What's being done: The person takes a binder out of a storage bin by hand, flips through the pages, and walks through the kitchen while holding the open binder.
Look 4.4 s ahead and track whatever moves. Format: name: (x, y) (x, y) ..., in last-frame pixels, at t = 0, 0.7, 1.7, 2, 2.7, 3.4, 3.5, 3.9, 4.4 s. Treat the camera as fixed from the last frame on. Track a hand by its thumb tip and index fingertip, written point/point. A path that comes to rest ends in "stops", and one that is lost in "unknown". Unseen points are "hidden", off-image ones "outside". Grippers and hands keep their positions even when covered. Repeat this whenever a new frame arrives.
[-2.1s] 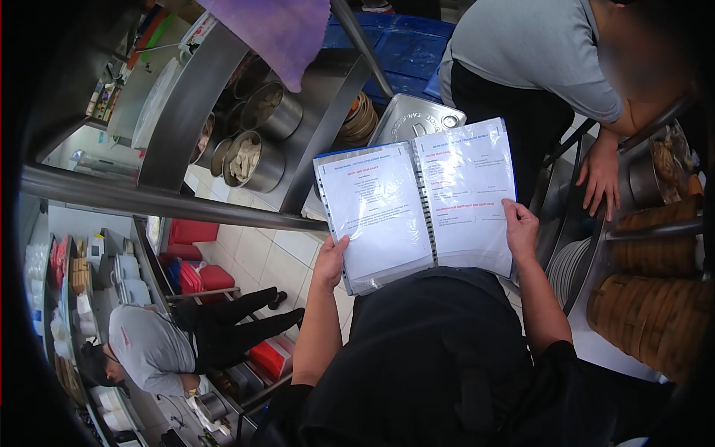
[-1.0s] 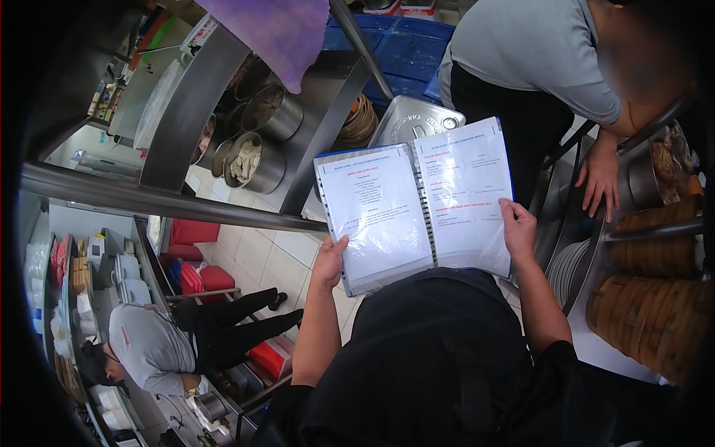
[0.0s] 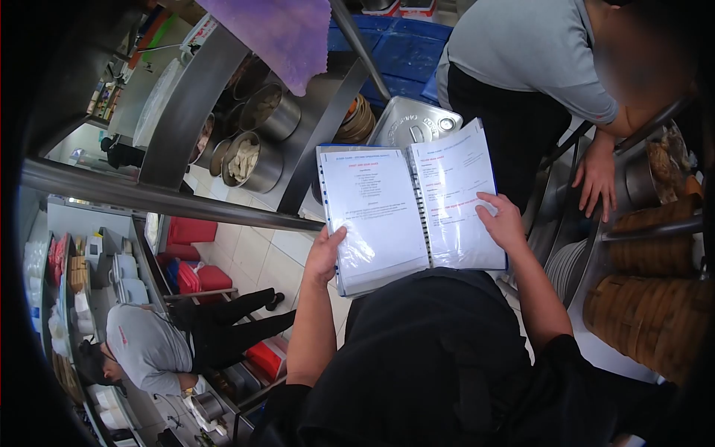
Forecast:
blue recipe binder with plastic sleeves: (418, 209) (406, 200) (403, 197) (398, 197) (396, 198) stops
left hand: (344, 230)/(348, 221) (364, 199)/(370, 194) (362, 204)/(375, 202) (357, 205)/(369, 202) (364, 205)/(378, 204) (370, 204)/(388, 200) (372, 203)/(389, 199) stops
right hand: (479, 208)/(482, 195) (456, 196)/(462, 184) (416, 227)/(445, 186) (415, 225)/(443, 186) (407, 222)/(432, 190) (401, 235)/(417, 203) (401, 234)/(413, 208) (404, 232)/(411, 212) (395, 236)/(418, 208)

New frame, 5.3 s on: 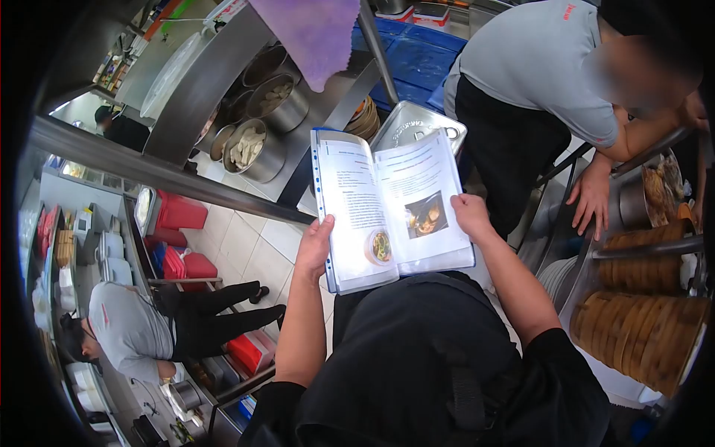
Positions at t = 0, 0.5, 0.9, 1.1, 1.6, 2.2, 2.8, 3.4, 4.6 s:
blue recipe binder with plastic sleeves: (389, 212) (404, 211) (405, 206) (405, 205) (403, 207) (398, 207) (403, 215) (403, 216) (392, 212)
left hand: (330, 216)/(342, 215) (323, 222)/(320, 212) (352, 213)/(364, 203) (405, 208)/(391, 199) (404, 201)/(392, 201) (328, 216)/(331, 219) (334, 223)/(330, 226) (332, 226)/(330, 223) (334, 218)/(329, 210)
right hand: (452, 198)/(452, 203) (473, 198)/(470, 206) (444, 198)/(443, 205) (413, 203)/(412, 208) (404, 213)/(405, 215) (463, 193)/(463, 198) (477, 204)/(480, 211) (477, 208)/(481, 205) (466, 209)/(474, 198)

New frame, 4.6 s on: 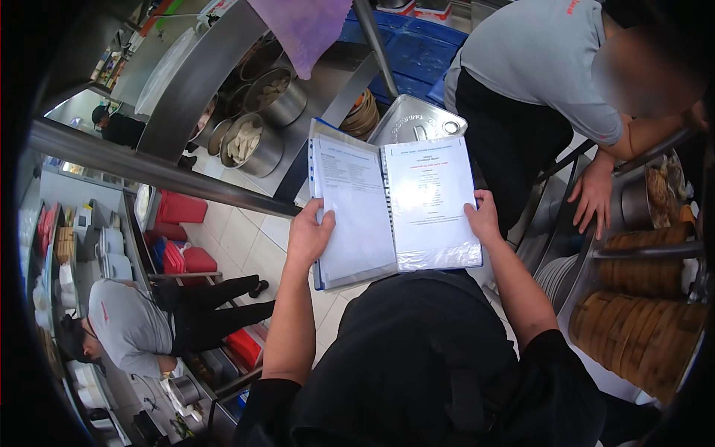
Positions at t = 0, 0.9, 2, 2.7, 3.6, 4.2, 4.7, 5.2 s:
blue recipe binder with plastic sleeves: (390, 207) (385, 205) (390, 200) (386, 202) (389, 203) (400, 192) stops
left hand: (330, 213)/(326, 205) (336, 210)/(332, 200) (353, 189)/(355, 190) (337, 198)/(323, 175) (324, 204)/(326, 194) (369, 187)/(380, 184) (374, 188)/(383, 185) (328, 197)/(336, 193)
right hand: (466, 205)/(474, 194) (457, 205)/(467, 193) (449, 198)/(449, 196) (454, 185)/(448, 196) (461, 194)/(461, 189) (400, 208)/(422, 188) (402, 205)/(412, 192) (462, 183)/(467, 187)

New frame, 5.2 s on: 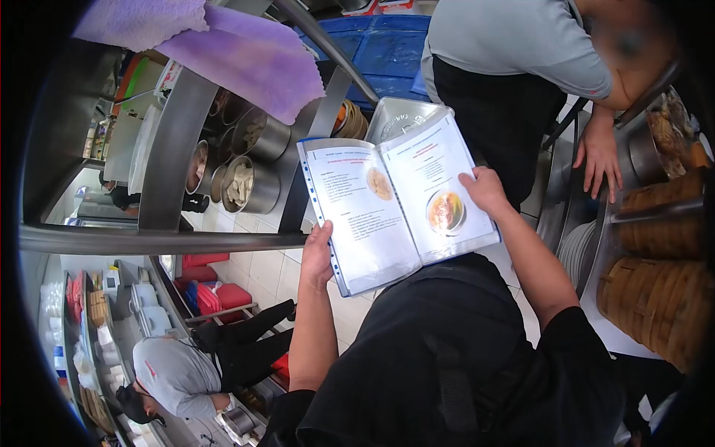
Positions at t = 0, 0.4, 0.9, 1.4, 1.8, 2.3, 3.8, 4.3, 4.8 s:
left hand: (328, 222)/(337, 215) (326, 225)/(334, 220) (324, 226)/(334, 221) (346, 211)/(356, 204) (372, 203)/(383, 198) (360, 209)/(367, 202) (372, 205)/(383, 200) (370, 208)/(383, 203) (369, 210)/(383, 206)
right hand: (460, 176)/(467, 178) (472, 179)/(477, 180) (473, 182)/(477, 169) (430, 193)/(441, 182) (393, 222)/(415, 195) (418, 194)/(433, 189) (391, 222)/(408, 202) (388, 225)/(405, 203) (388, 226)/(404, 210)

